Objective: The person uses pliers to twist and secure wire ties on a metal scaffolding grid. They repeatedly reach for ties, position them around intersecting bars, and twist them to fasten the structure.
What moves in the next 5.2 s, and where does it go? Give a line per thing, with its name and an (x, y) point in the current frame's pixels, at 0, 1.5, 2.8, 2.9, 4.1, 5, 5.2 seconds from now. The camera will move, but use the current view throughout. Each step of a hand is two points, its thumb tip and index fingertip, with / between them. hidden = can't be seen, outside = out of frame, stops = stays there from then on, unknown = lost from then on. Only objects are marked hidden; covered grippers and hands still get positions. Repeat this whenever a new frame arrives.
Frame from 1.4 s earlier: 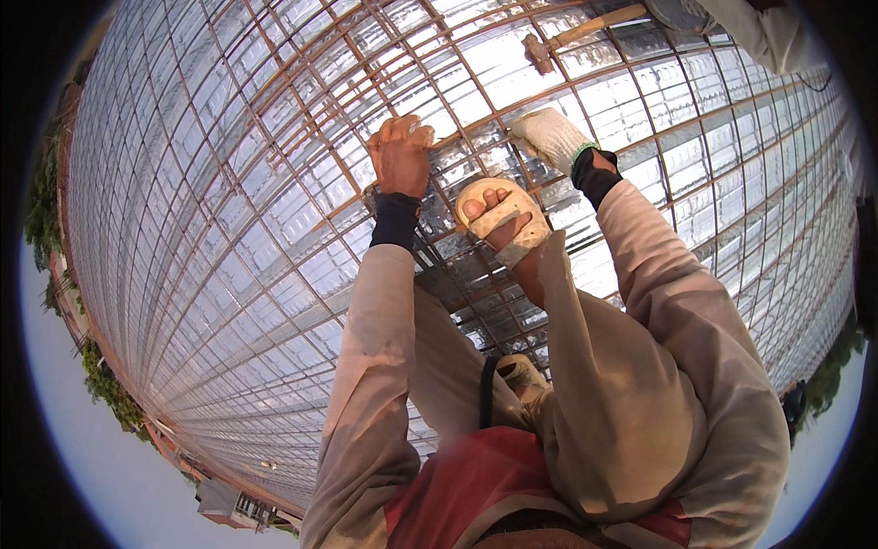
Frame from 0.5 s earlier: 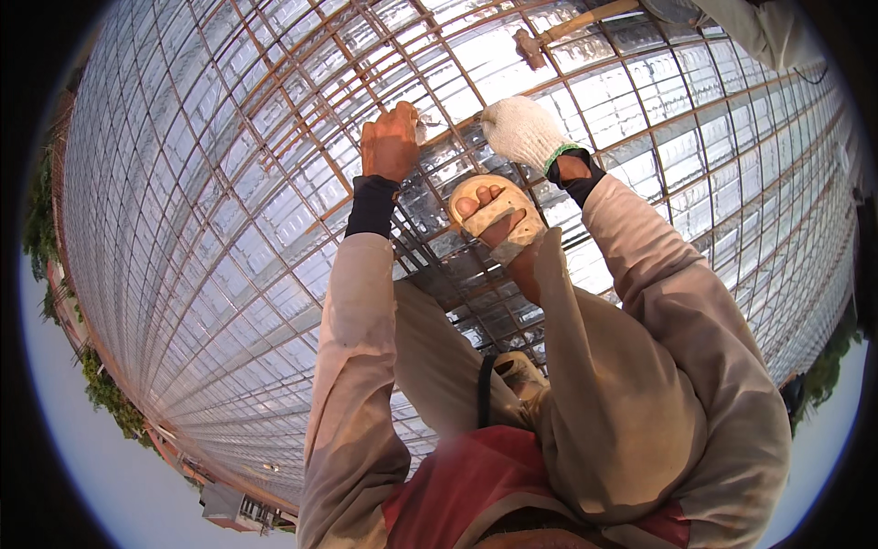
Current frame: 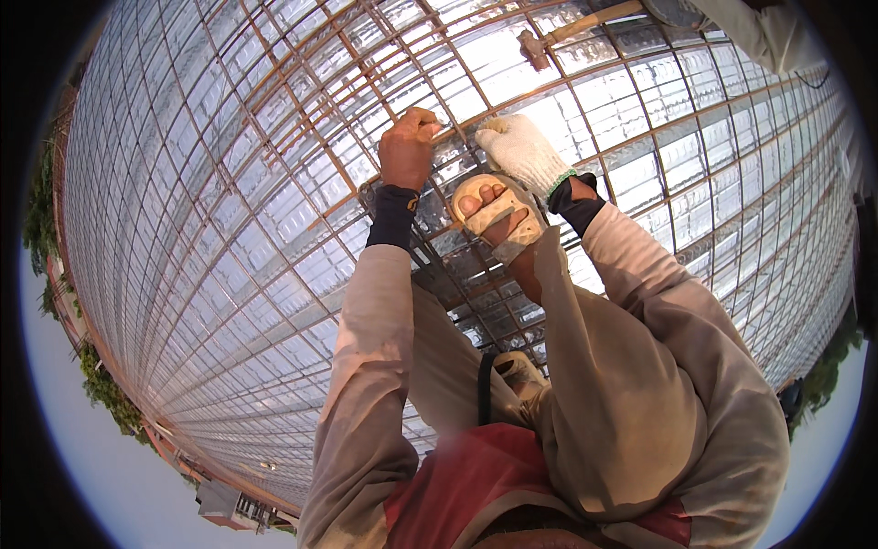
metal tying pliers: hidden (498, 108) (412, 197) (415, 191) (525, 114) (514, 115) (519, 151)
left hand: (438, 125)/(431, 123) (453, 126)/(450, 127) (387, 216)/(376, 215) (376, 219)/(362, 214) (346, 267)/(342, 261) stops
right hand: (483, 136)/(480, 146) (509, 104)/(512, 116) (439, 233)/(435, 219) (446, 229)/(444, 223) (571, 123)/(532, 92) (523, 114)/(544, 113) (530, 181)/(544, 172)

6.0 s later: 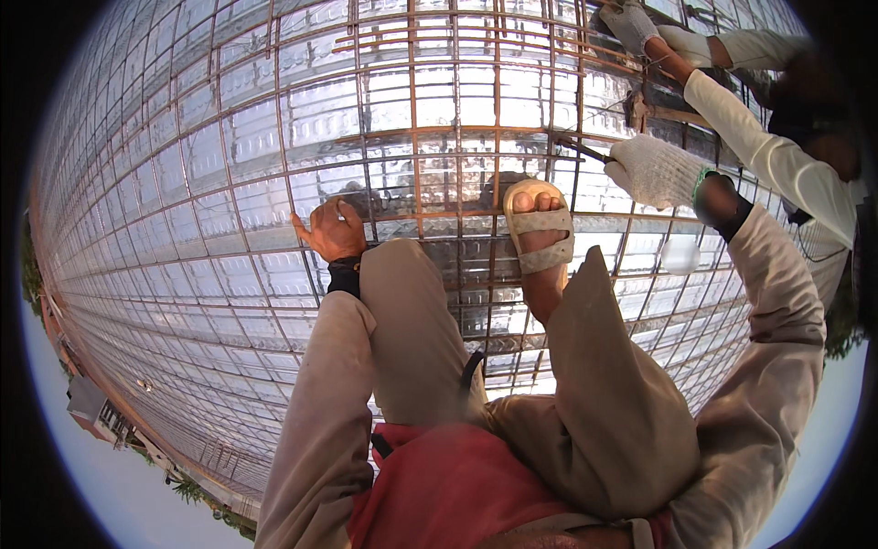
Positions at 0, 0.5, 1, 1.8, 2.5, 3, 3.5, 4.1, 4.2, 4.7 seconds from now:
metal tying pliers: (593, 152) (589, 168) (601, 153) (606, 160) (605, 152) (605, 158) (608, 170) (609, 168) (609, 169) (605, 155)
right hand: (611, 167)/(628, 169) (602, 189)/(612, 202) (631, 182)/(636, 149) (629, 189)/(642, 173) (626, 179)/(641, 171) (632, 195)/(640, 160) (629, 168)/(625, 203) (627, 190)/(620, 187) (626, 208)/(624, 188) (632, 182)/(646, 193)

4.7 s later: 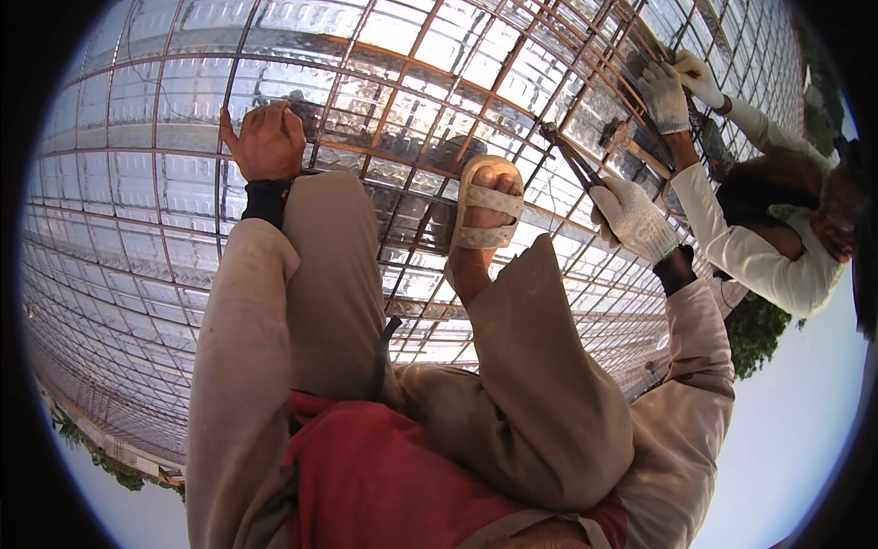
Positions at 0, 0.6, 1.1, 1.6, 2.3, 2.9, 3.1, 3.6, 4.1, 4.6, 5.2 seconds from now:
metal tying pliers: (578, 163) (574, 162) (566, 181) (569, 181) (574, 153) (577, 195) (544, 177) (499, 117) (577, 160) (505, 138) (521, 173)
left hand: (286, 112)/(284, 107) (286, 111)/(284, 105) (285, 111)/(284, 106) (284, 111)/(283, 106) (282, 110)/(281, 105) (283, 112)/(281, 107) (279, 109)/(279, 107) (278, 108)/(276, 103) (271, 122)/(262, 110) (489, 155)/(475, 145) (496, 180)/(497, 181)
right hand: (595, 198)/(599, 210) (592, 197)/(603, 174) (555, 219)/(562, 202) (585, 197)/(556, 209) (604, 194)/(612, 160) (585, 218)/(564, 215) (549, 206)/(534, 208) (495, 153)/(485, 159) (552, 197)/(541, 179) (498, 189)/(507, 144) (513, 204)/(518, 164)

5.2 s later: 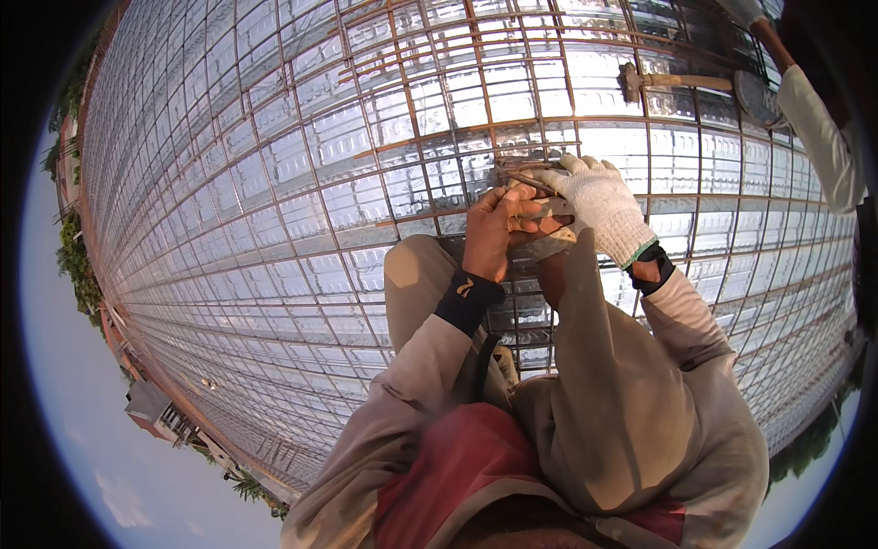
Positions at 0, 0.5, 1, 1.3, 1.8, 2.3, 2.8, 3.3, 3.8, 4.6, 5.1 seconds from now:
metal tying pliers: (535, 176) (589, 133) (540, 142) stops
thin steel tie wire: hidden hidden (299, 34) (299, 34) (317, 60) (181, 95) (275, 93) (491, 137) (493, 138) (496, 139) (442, 96)
left hand: (519, 193)/(528, 193) (462, 200)/(475, 200) (515, 161)/(521, 147) (405, 73)/(371, 50) (353, 70)/(328, 51) (174, 92)/(184, 96) unknown
right hand: (564, 205)/(546, 168) (616, 174)/(605, 155) (520, 228)/(507, 212) (572, 187)/(561, 200) (589, 183)/(579, 196) (586, 177)/(577, 192) (563, 176)/(555, 192) (534, 188)/(527, 199) (563, 175)/(556, 187) (635, 202)/(638, 150) (509, 35)/(504, 22)

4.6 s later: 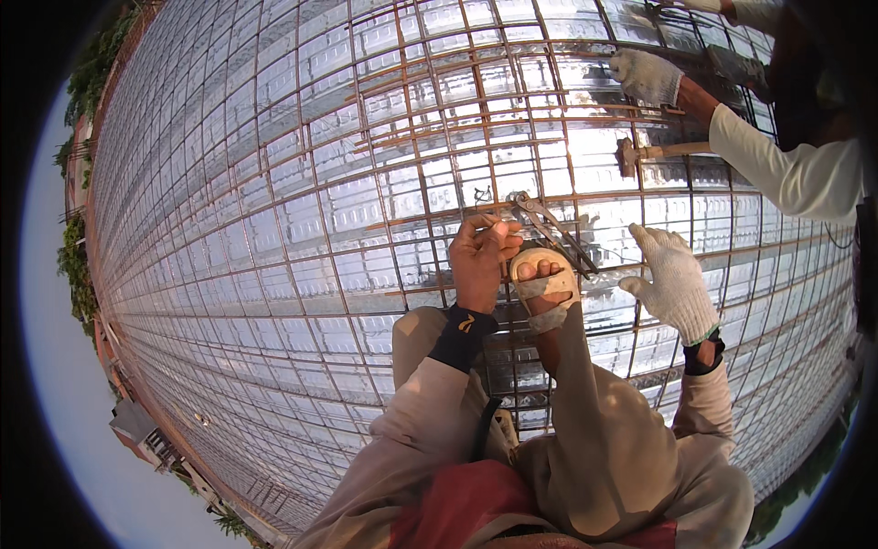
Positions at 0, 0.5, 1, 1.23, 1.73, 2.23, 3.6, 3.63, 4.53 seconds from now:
thin steel tie wire: (505, 231) (457, 185) (294, 283) (166, 301) hidden hidden hidden hidden hidden
left hand: (501, 223)/(500, 221) (460, 201)/(461, 190) (292, 300)/(296, 297) (158, 317)/(169, 303) unknown
right hand: (629, 277)/(634, 227) (519, 119)/(514, 106) (493, 66)/(488, 56) (493, 68)/(487, 59) stops

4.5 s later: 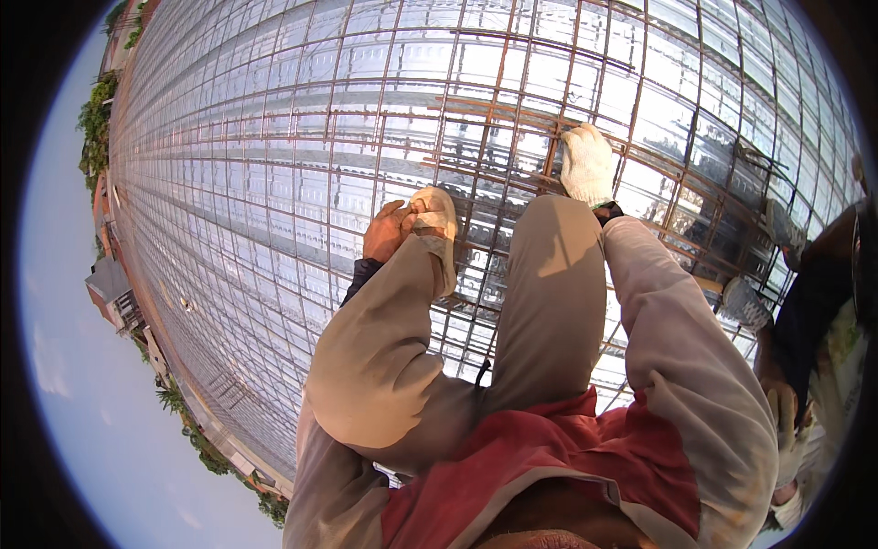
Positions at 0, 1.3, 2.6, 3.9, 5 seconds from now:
left hand: (409, 221)/(409, 208) (421, 155)/(422, 151) (427, 155)/(430, 149) (427, 158)/(430, 152) (446, 140)/(437, 145)
right hand: (569, 148)/(565, 135) (658, 155)/(672, 146) (608, 130)/(609, 143) (601, 151)/(605, 146) (602, 154)/(607, 149)

